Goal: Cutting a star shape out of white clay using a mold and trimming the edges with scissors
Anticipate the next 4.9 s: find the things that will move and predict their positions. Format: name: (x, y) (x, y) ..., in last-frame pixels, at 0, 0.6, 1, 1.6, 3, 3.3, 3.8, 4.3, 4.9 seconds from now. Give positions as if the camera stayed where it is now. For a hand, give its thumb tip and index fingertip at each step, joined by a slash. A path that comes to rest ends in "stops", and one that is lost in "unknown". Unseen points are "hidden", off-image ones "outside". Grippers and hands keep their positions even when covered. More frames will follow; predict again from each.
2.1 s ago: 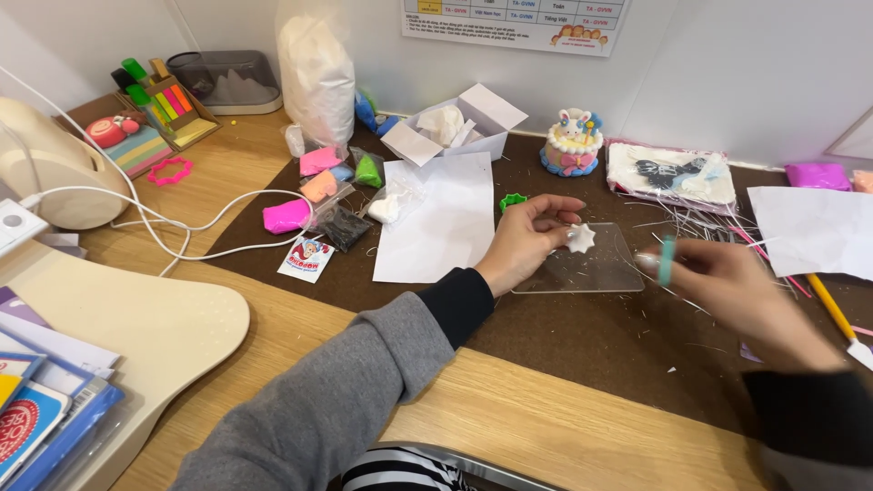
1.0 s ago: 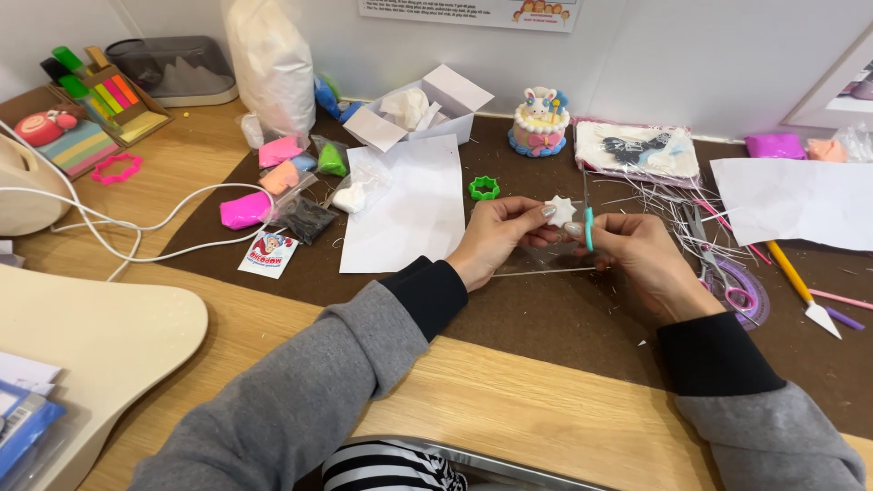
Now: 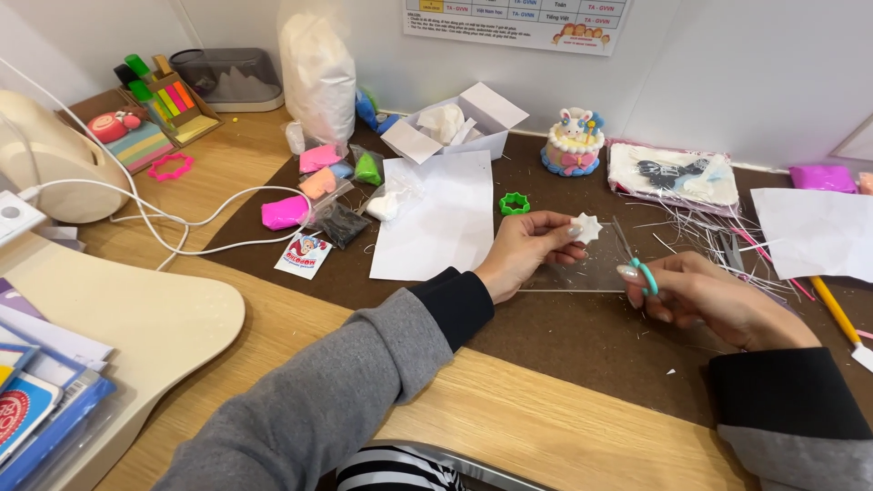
white clay star: (587, 229) (594, 238) (598, 240) (598, 242) (602, 256) (602, 256) (603, 252) (599, 236) (608, 241)
small teal-handled scissors: (637, 263) (634, 281) (625, 280) (625, 280) (638, 290) (641, 292) (637, 288) (631, 285) (626, 280)
left hand: (578, 229)/(582, 225) (584, 237)/(582, 233) (588, 238)/(584, 237) (590, 237)/(589, 241) (593, 254)/(597, 238) (593, 255)/(597, 239) (591, 251)/(595, 237) (587, 240)/(585, 226) (590, 243)/(592, 236)
right hand: (622, 272)/(641, 307) (622, 291)/(643, 328) (612, 291)/(636, 327) (613, 291)/(635, 326) (630, 307)/(652, 337) (636, 310)/(657, 337) (630, 304)/(652, 332) (621, 301)/(639, 336) (613, 293)/(632, 330)

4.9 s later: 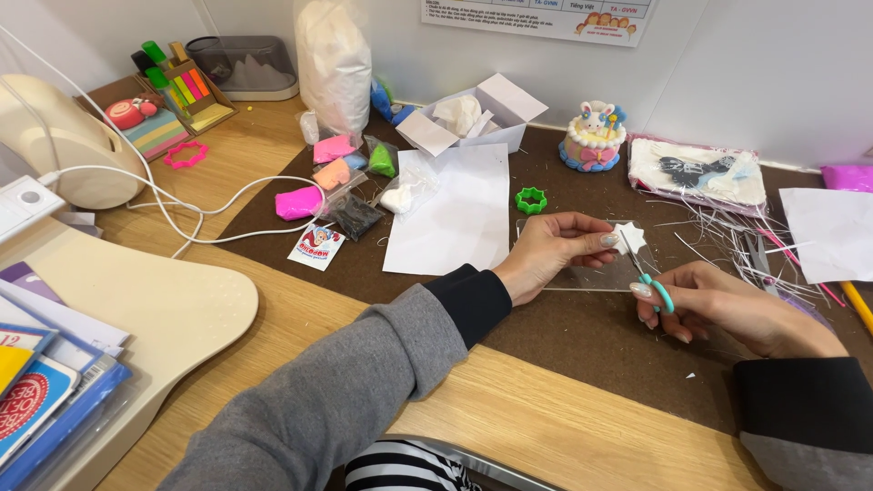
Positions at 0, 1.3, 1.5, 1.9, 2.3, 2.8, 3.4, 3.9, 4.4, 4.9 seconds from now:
white clay star: (629, 239) (614, 216) (615, 208) (626, 213) (625, 213) (627, 211) (622, 217) (618, 217) (622, 211) (625, 218)
small teal-handled scissors: (647, 280) (652, 281) (643, 264) (633, 262) (634, 263) (632, 266) (636, 270) (633, 272) (666, 270) (659, 269)
left hand: (610, 241)/(612, 233) (604, 215)/(604, 210) (603, 212)/(603, 200) (615, 215)/(615, 206) (613, 212)/(612, 204) (608, 203)/(610, 202) (609, 204)/(607, 213) (609, 205)/(607, 214) (606, 203)/(608, 210) (612, 208)/(611, 218)
right hand: (633, 293)/(651, 331) (640, 299)/(649, 328) (626, 275)/(630, 308) (615, 270)/(621, 303) (620, 269)/(624, 315) (617, 276)/(632, 319) (622, 284)/(641, 324) (619, 286)/(641, 323) (651, 282)/(663, 325) (645, 284)/(659, 321)

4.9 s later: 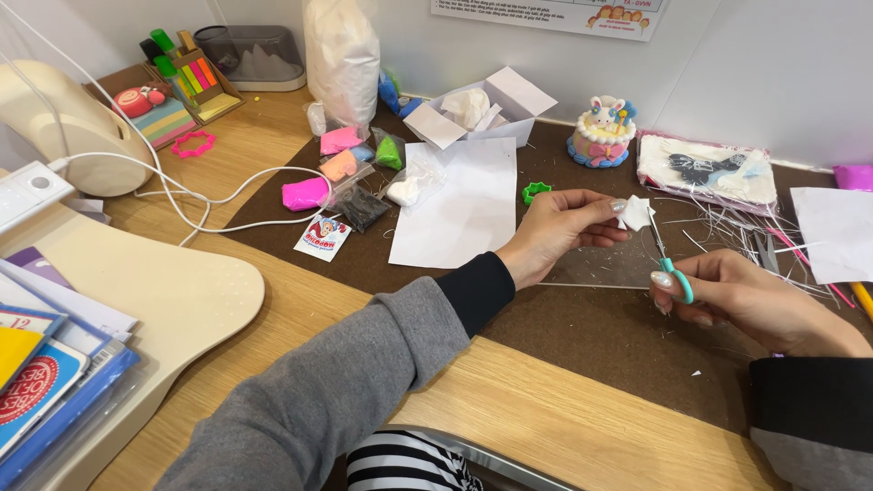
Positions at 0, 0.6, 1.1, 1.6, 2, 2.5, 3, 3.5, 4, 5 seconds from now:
white clay star: (634, 213) (634, 212) (630, 210) (611, 226) (624, 245) (630, 246) (630, 230) (645, 212) (646, 212) (658, 226)
small teal-handled scissors: (667, 265) (668, 264) (676, 265) (684, 280) (689, 294) (680, 295) (687, 296) (675, 261) (677, 262) (713, 216)
left hand: (621, 203)/(620, 213) (623, 206)/(625, 209) (617, 207)/(622, 211) (609, 212)/(615, 217) (631, 228)/(643, 235) (636, 230)/(651, 236) (633, 216)/(642, 219) (636, 209)/(641, 193) (637, 210)/(642, 192) (649, 223)/(658, 207)
right hand: (653, 280)/(666, 317) (653, 281)/(670, 319) (669, 283)/(672, 320) (683, 297)/(711, 332) (684, 316)/(717, 340) (673, 318)/(705, 344) (684, 319)/(702, 346) (661, 272)/(673, 311) (662, 275)/(679, 312) (687, 225)/(670, 232)

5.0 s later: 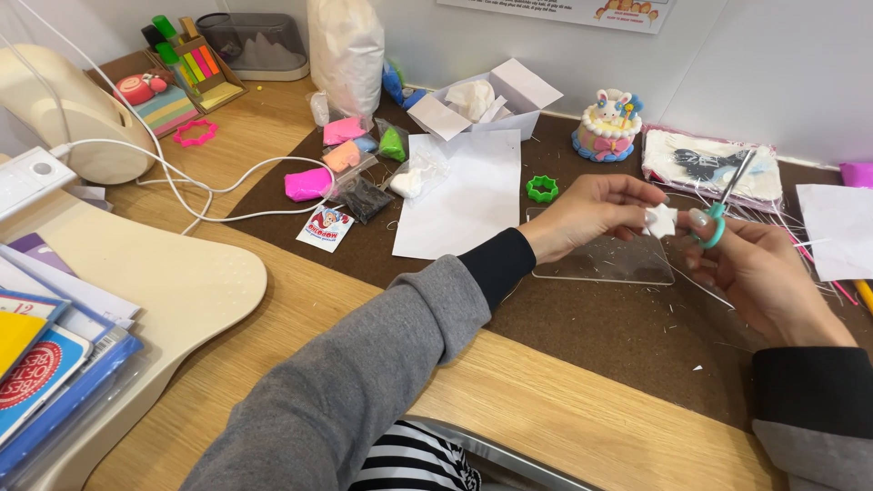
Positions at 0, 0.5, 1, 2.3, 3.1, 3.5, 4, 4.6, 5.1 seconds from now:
white clay star: (662, 221) (655, 224) (632, 195) (644, 190) (640, 180) (642, 181) (644, 180) (645, 179) (625, 202)
small teal-handled scissors: (718, 211) (722, 211) (697, 233) (655, 237) (648, 241) (649, 242) (648, 242) (648, 241) (656, 256)
left hand: (653, 218)/(662, 202) (651, 222)/(656, 209) (626, 196)/(623, 184) (638, 194)/(636, 187) (635, 186)/(629, 183) (638, 187)/(635, 186) (641, 188)/(637, 186) (641, 188)/(637, 186) (619, 192)/(634, 191)
right hand: (691, 220)/(674, 227) (691, 224)/(684, 224) (673, 243)/(673, 261) (635, 244)/(630, 283) (629, 247)/(628, 287) (628, 249)/(627, 286) (628, 250)/(628, 285) (628, 250)/(628, 285) (644, 265)/(654, 311)

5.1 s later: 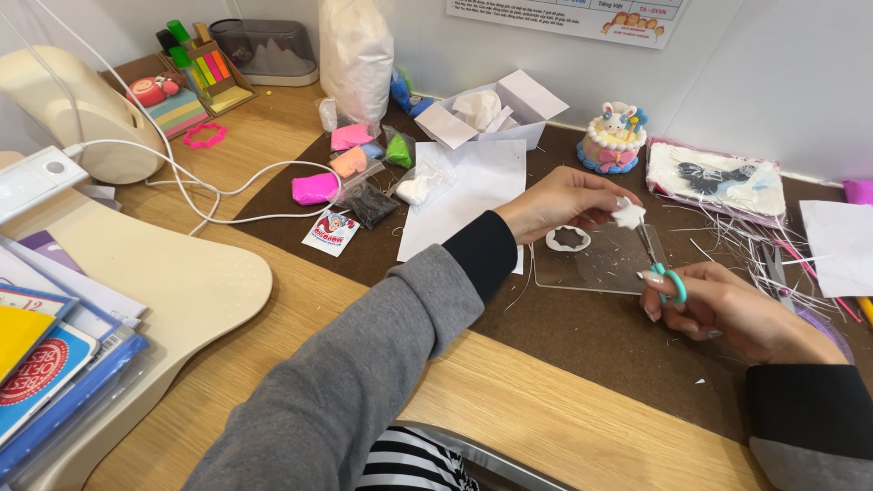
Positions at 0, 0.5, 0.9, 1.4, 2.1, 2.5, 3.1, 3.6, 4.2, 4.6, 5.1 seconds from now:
white clay star: (629, 214) (628, 229) (627, 231) (629, 230) (627, 210) (643, 205) (653, 216) (654, 214) (640, 207) (640, 199) (651, 210)
small teal-handled scissors: (659, 269) (649, 280) (647, 281) (647, 280) (671, 272) (663, 259) (661, 255) (660, 256) (663, 257) (656, 257) (663, 251)
left hand: (623, 204)/(638, 203) (632, 216)/(645, 213) (631, 216)/(646, 214) (632, 217)/(645, 215) (624, 200)/(632, 195) (631, 204)/(641, 195) (643, 212)/(651, 205) (645, 211)/(650, 203) (636, 204)/(639, 196) (637, 199)/(632, 190) (649, 210)/(647, 203)
right hand: (646, 277)/(656, 323) (639, 296)/(657, 333) (634, 296)/(656, 330) (635, 294)/(656, 331) (657, 285)/(664, 323) (645, 260)/(641, 304) (645, 258)/(638, 299) (643, 258)/(638, 299) (648, 262)/(645, 301) (642, 264)/(638, 307) (648, 252)/(639, 291)

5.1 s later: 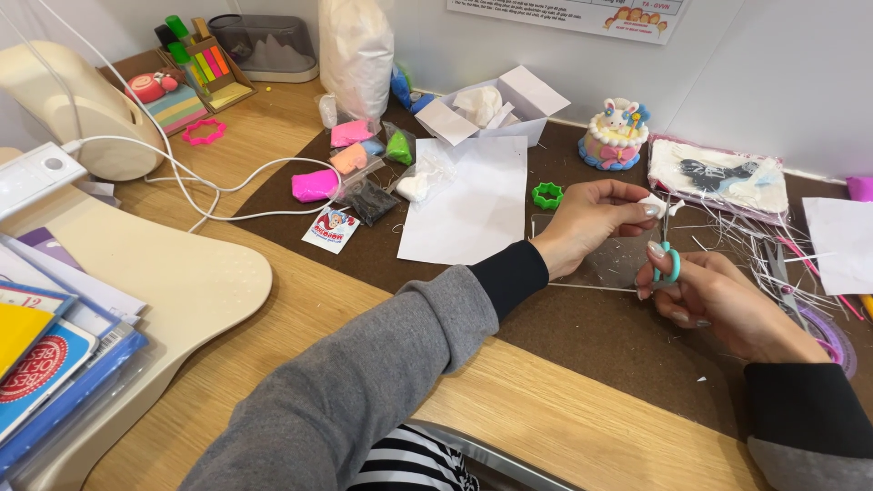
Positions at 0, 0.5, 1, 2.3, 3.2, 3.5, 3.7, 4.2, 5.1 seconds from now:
white clay star: (653, 207) (655, 207) (655, 202) (640, 217) (595, 205) (600, 205) (610, 218) (616, 214) (632, 229)
small teal-handled scissors: (666, 248) (665, 248) (671, 251) (661, 262) (637, 315) stops
small white clay scrap: (677, 206) (674, 205) hidden hidden (662, 253) (653, 251) (664, 245) (673, 228) (650, 236)
left hand: (652, 208)/(650, 200) (652, 210)/(650, 203) (643, 201)/(650, 192) (638, 212)/(642, 197) (596, 200)/(605, 196) (603, 199)/(615, 193) (612, 210)/(621, 203) (618, 208)/(627, 200) (631, 217)/(636, 208)
right hand: (651, 249)/(641, 289) (648, 249)/(639, 290) (654, 254)/(647, 291) (641, 272)/(660, 308) (684, 247)/(684, 258) (650, 249)/(669, 265) (660, 246)/(671, 252) (665, 238)/(656, 218) (655, 236)/(649, 240)

